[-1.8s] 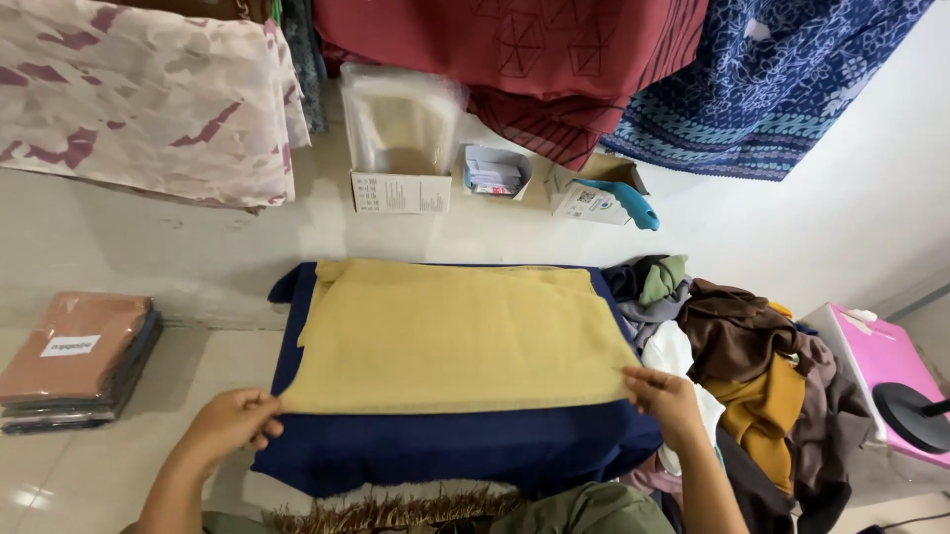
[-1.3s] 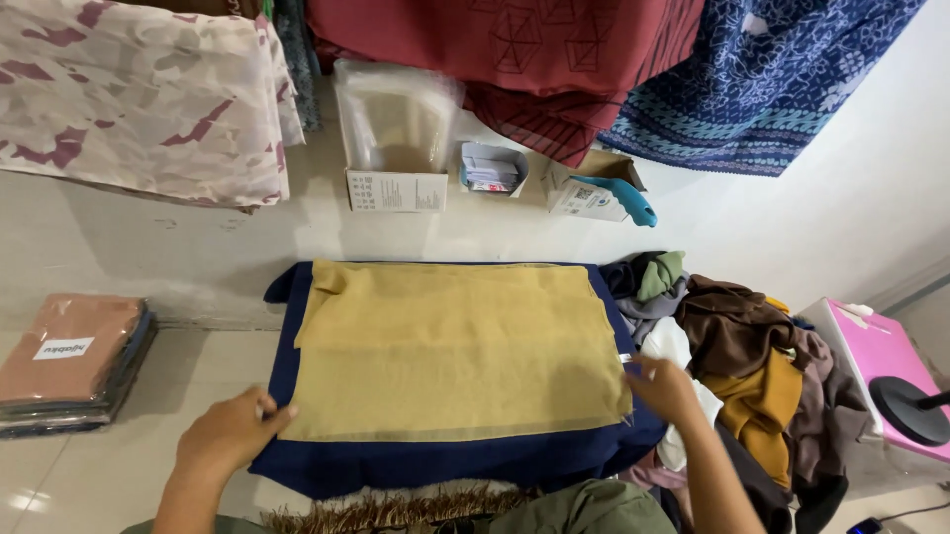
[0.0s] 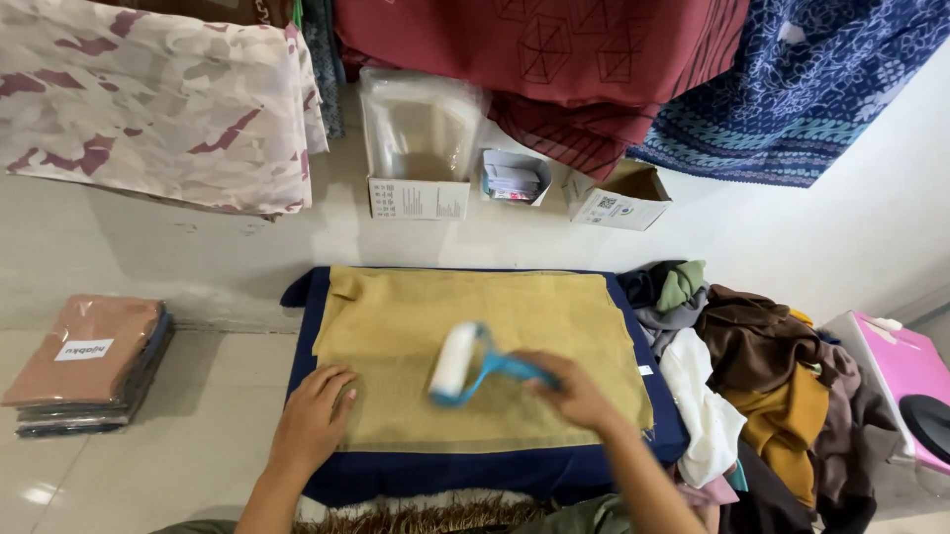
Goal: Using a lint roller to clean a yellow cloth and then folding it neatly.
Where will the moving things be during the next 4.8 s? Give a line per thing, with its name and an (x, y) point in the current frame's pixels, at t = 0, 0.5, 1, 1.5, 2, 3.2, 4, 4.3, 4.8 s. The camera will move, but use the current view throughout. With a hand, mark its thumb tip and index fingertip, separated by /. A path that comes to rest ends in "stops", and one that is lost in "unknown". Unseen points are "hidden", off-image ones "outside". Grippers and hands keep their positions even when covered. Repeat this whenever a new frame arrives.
yellow cloth: (478, 359) (478, 359) (478, 359) (478, 359) (478, 359) (478, 359) (473, 343) (478, 319) (470, 316)
blue-handled lint roller: (482, 366) (428, 391) (656, 396) (419, 414) (617, 397) (650, 193) stops
left hand: (352, 394)/(352, 377) (340, 397)/(348, 374) (346, 394)/(351, 374) (350, 395)/(354, 371) (350, 393)/(355, 371) (335, 426)/(337, 405) (317, 373)/(308, 369) (319, 287)/(316, 297) (345, 289)/(335, 287)
right hand: (523, 385)/(511, 355) (473, 396)/(451, 369) (712, 408)/(683, 387) (454, 414)/(441, 391) (662, 405)/(646, 383) (711, 292)/(705, 268) (628, 418)/(625, 411) (631, 316)/(641, 333) (601, 309)/(607, 305)

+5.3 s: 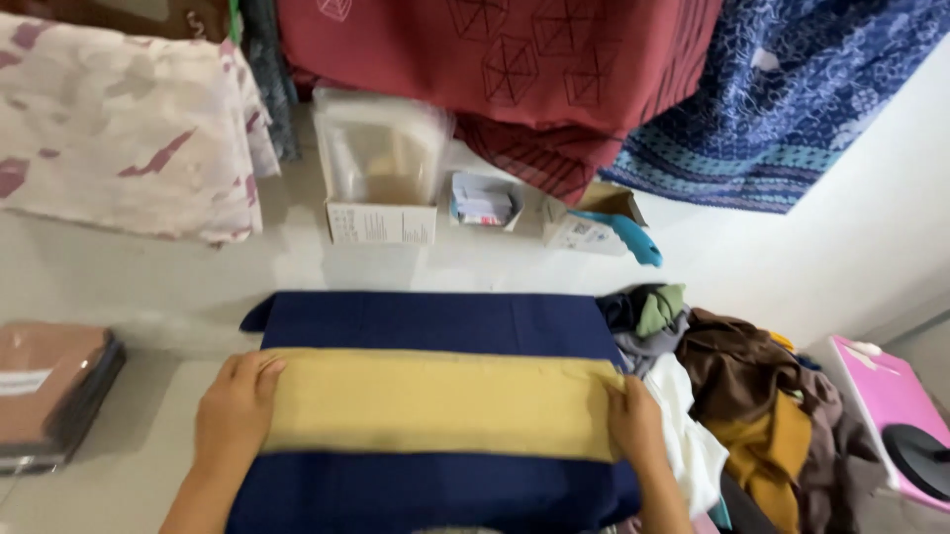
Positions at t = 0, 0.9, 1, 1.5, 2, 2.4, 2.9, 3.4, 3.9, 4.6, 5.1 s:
yellow cloth: (442, 403) outside outside (429, 402) (422, 377) (428, 391) stops
blue-handled lint roller: (619, 227) (619, 227) (619, 227) (619, 227) (619, 227) (619, 227) (619, 227) (619, 227) (605, 211) (351, 434) (278, 320)
left hand: (278, 371)/(270, 360) (232, 530)/(233, 528) (212, 482)/(212, 507) (255, 271)/(243, 288) (294, 304)/(272, 291) (293, 329)/(290, 307) (301, 342)/(287, 309) (297, 336)/(281, 299) (246, 410)/(242, 385) (240, 412)/(232, 386) (255, 424)/(241, 390)
right hand: (612, 393)/(622, 398) (656, 517)/(657, 504) (666, 486)/(663, 492) (611, 290)/(613, 295) (563, 314)/(583, 308) (597, 299)/(605, 296) (543, 332)/(549, 314) (569, 317)/(575, 300) (605, 230)/(623, 211) (379, 494)/(374, 445) (291, 360)/(294, 323)

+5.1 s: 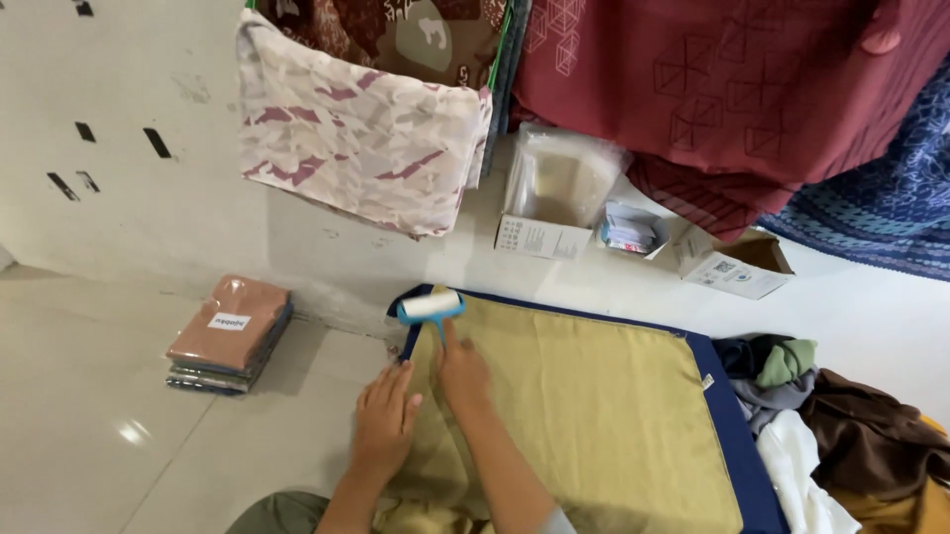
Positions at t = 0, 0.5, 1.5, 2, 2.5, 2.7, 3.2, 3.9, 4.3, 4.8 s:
blue-handled lint roller: (433, 314) (526, 468) (564, 480) (548, 327) (586, 512) (604, 451) (589, 364) (628, 341) (659, 449) (691, 400)
left hand: (417, 399)/(410, 368) (453, 406)/(447, 372) (456, 415)/(445, 380) (454, 415)/(445, 378) (451, 412)/(436, 377) (465, 397)/(445, 358) (467, 397)/(446, 356) (470, 406)/(450, 363) stops
right hand: (440, 352)/(448, 320) (543, 530)/(549, 492) outside/(584, 494) (546, 365)/(564, 338) outside (610, 508)/(626, 469) (593, 405)/(605, 380) (633, 372)/(645, 354) (672, 507)/(685, 476) (697, 439)/(712, 420)

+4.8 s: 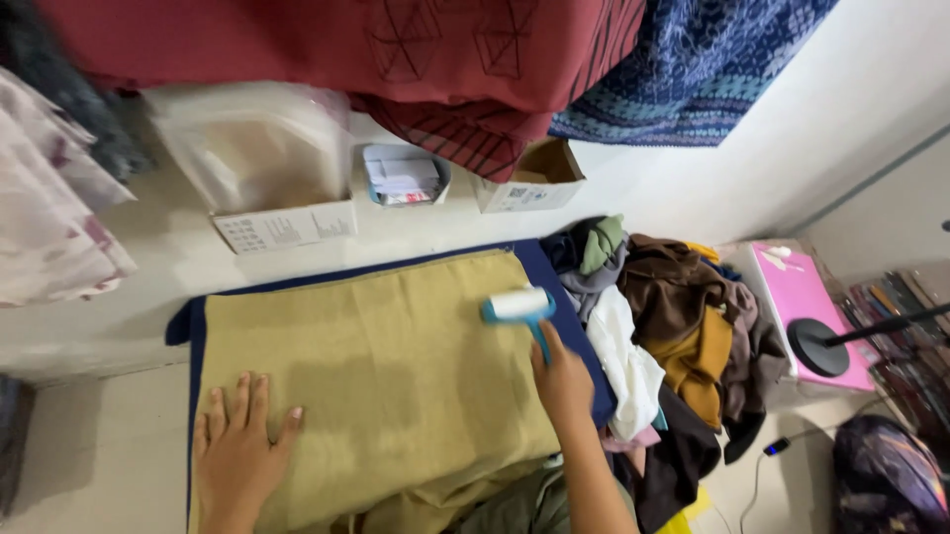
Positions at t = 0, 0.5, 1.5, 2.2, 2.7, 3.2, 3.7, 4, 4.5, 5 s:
yellow cloth: (378, 386) (378, 386) (378, 386) (390, 393) (401, 393) (405, 403) (403, 402) (385, 382) (374, 378) (381, 392)
blue-handled lint roller: (522, 313) (540, 335) (563, 198) stops
left hand: (298, 419)/(256, 380) (298, 422)/(256, 381) (197, 489)/(210, 470) outside outside outside (155, 319)/(155, 324) (184, 304)/(178, 310) (199, 317)/(188, 324) (129, 385)/(136, 375)
right hand: (535, 350)/(544, 325) (555, 379)/(563, 349) (613, 218)/(604, 192) (582, 435)/(579, 425) (575, 446)/(575, 441) (613, 422)/(607, 421) (578, 246)/(579, 251) (527, 243)/(530, 254) (506, 269)/(517, 271) (607, 175)/(583, 183)

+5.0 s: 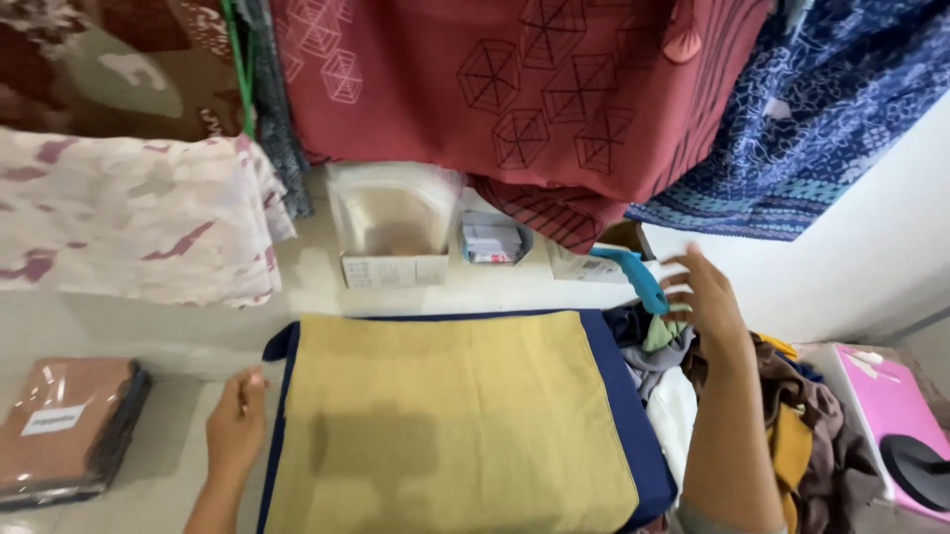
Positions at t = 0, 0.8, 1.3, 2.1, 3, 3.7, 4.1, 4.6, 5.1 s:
blue-handled lint roller: (629, 266) (391, 486) (320, 344) (415, 408) (489, 479) (493, 458) (527, 428) (519, 382) (587, 440)
left hand: (257, 384)/(260, 377) (294, 464)/(286, 449) (288, 461)/(286, 451) (355, 444)/(342, 408) (356, 451)/(339, 411) (356, 452)/(339, 411) (356, 452)/(340, 412) (356, 452)/(340, 412) (361, 457)/(344, 414)
right hand: (684, 259)/(660, 263) outside/(419, 489) (334, 378)/(335, 351) (427, 459)/(431, 420) outside/(506, 494) (513, 524)/(513, 473) (541, 479)/(546, 438) (531, 424)/(539, 391) (602, 488)/(609, 451)

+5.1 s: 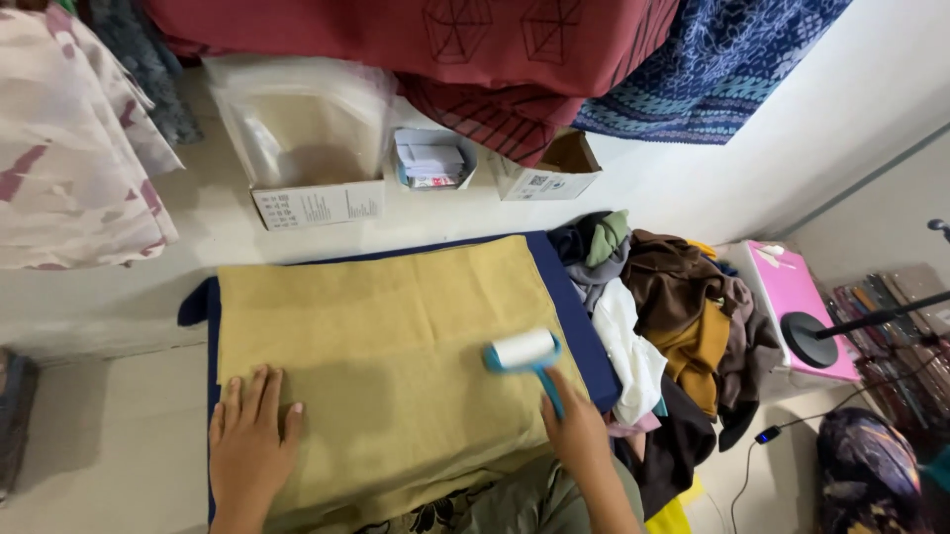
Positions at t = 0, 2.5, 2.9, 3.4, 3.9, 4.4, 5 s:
yellow cloth: (393, 371) (393, 371) (393, 371) (408, 398) (419, 414) (403, 379) (384, 363)
blue-handled lint roller: (528, 360) (578, 186) stops
right hand: (545, 402)/(550, 367) (653, 241)/(631, 217) (594, 392)/(591, 396) (577, 416)/(587, 404) (616, 379)/(634, 373) (557, 235)/(573, 234) (517, 259)/(522, 255)

